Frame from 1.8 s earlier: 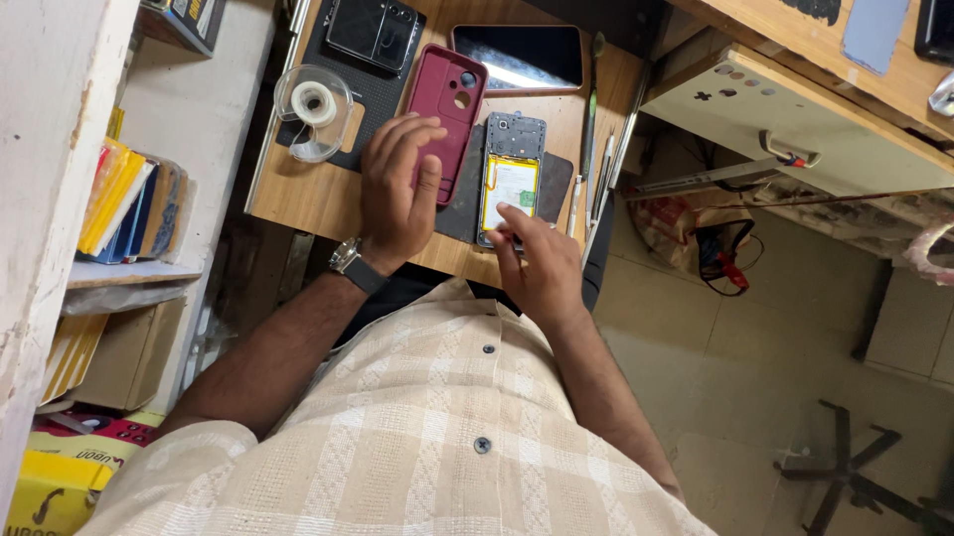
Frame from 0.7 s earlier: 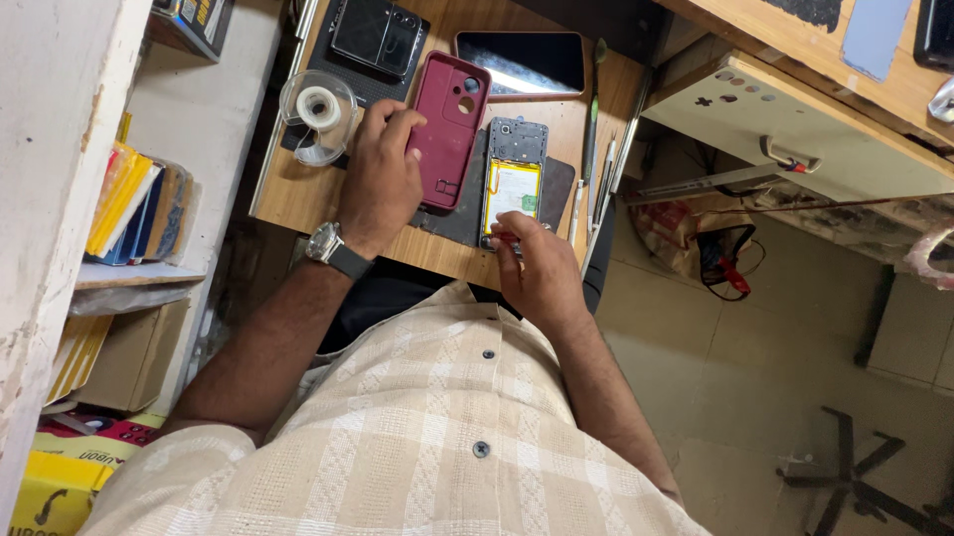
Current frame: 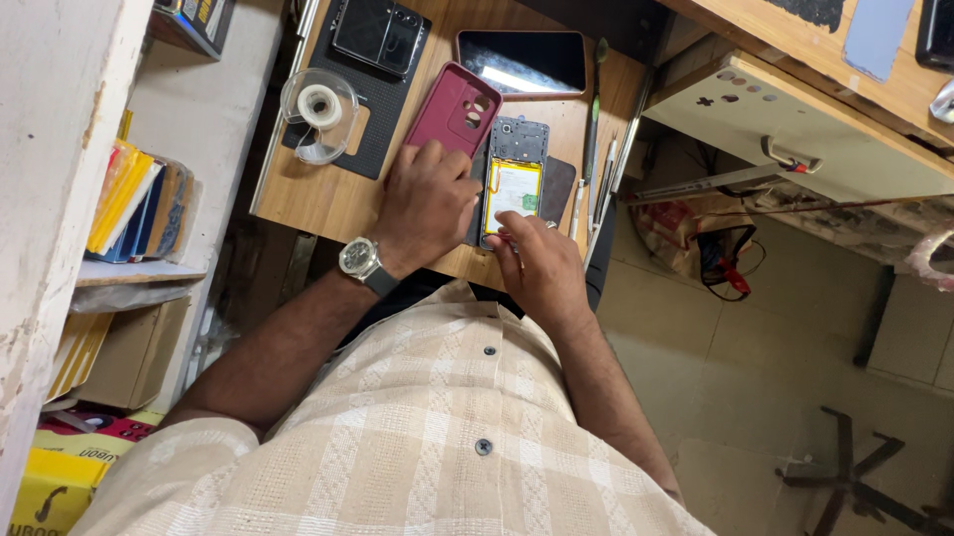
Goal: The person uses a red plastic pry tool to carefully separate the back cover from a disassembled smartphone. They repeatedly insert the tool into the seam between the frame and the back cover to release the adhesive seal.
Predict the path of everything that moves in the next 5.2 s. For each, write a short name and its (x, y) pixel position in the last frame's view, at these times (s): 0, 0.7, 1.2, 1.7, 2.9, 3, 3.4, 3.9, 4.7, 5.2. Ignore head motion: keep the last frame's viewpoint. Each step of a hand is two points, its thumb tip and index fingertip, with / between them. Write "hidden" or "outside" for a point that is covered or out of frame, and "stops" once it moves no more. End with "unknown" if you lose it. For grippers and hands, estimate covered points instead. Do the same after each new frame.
red screwdriver-like pry tool: (507, 237) (531, 247) (562, 236) (573, 235) (566, 231) (566, 231) (558, 236) (556, 238) (554, 244) (533, 234)
left hand: (475, 198)/(472, 192) (478, 197)/(468, 198) (481, 188)/(470, 191) (489, 191)/(475, 191) (497, 214)/(504, 216) (496, 212)/(504, 215) (485, 195)/(494, 207) (486, 193)/(495, 206) (494, 196)/(500, 212) (481, 206)/(495, 176)
right hand: (489, 241)/(500, 217) (509, 247)/(527, 221) (538, 233)/(575, 206) (553, 231)/(597, 206) (554, 231)/(594, 211) (553, 232)/(593, 213) (543, 239)/(583, 224) (537, 238)/(576, 227) (534, 234)/(559, 230) (520, 235)/(550, 208)

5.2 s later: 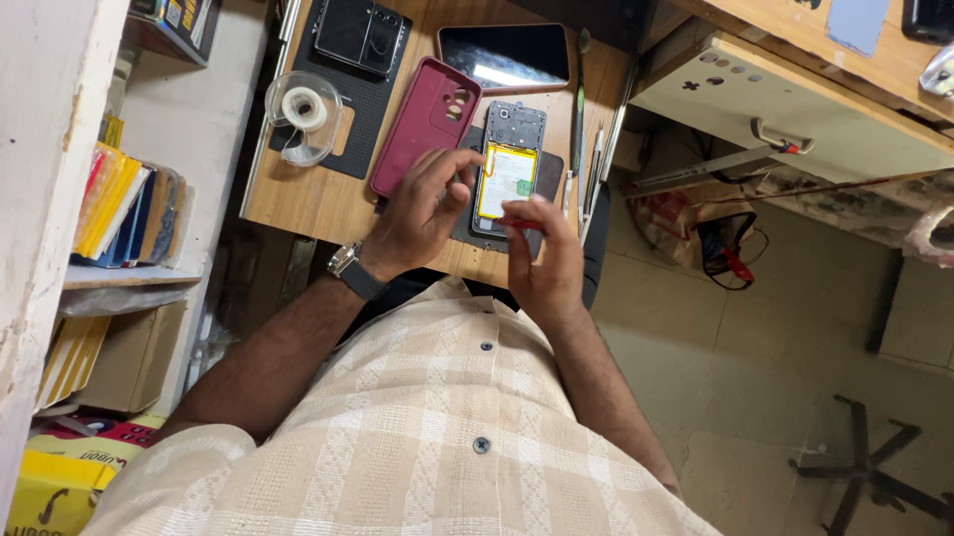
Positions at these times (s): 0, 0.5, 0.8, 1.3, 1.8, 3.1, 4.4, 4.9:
maroon phone case: (426, 130) (426, 130) (426, 130) (432, 129) (444, 127) (452, 130) (441, 141) (439, 132)
red screwdriver-like pry tool: (520, 223) (500, 223) (503, 226) (503, 224) (497, 223) (489, 179) (521, 185) (525, 188)
left hand: (466, 197)/(481, 168) (452, 209)/(465, 162) (447, 206)/(460, 166) (443, 189)/(426, 135) (444, 189)/(446, 131) (427, 175)/(445, 145) (418, 169)/(424, 148) (472, 199)/(467, 190)
right hand: (509, 225)/(535, 197) (493, 229)/(501, 197) (481, 230)/(494, 195) (489, 228)/(499, 202) (484, 229)/(492, 205) (489, 182)/(490, 170) (528, 183)/(535, 171) (533, 183)/(540, 171)

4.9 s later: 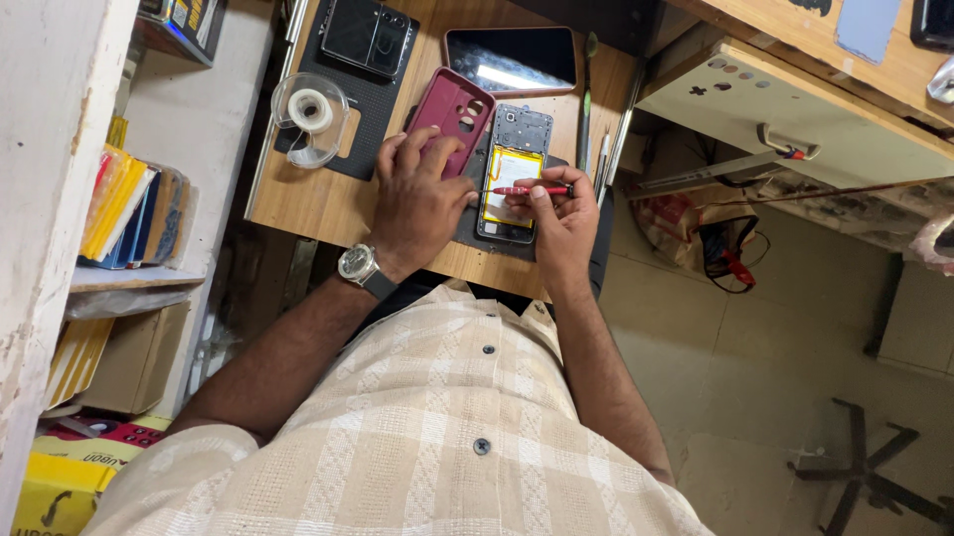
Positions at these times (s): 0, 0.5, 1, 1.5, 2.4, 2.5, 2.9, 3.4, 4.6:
maroon phone case: (444, 134) (448, 135) (455, 148) (464, 145) (461, 146) (458, 145) (447, 143) (442, 136) (446, 148)
red screwdriver-like pry tool: (529, 191) (538, 188) (502, 193) (494, 192) (502, 194) (511, 193) (510, 198) (515, 194) (497, 206)
left hand: (475, 201)/(470, 192) (456, 186)/(441, 150) (443, 177)/(437, 125) (445, 179)/(452, 132) (445, 178)/(447, 131) (442, 179)/(441, 129) (431, 176)/(421, 133) (469, 206)/(462, 185) (430, 179)/(408, 115)
right hand: (537, 186)/(545, 174) (545, 185)/(558, 170) (503, 197)/(518, 172) (495, 194)/(508, 172) (504, 195)/(515, 174) (514, 193)/(527, 171) (512, 196)/(524, 175) (522, 192)/(536, 170) (498, 208)/(516, 179)

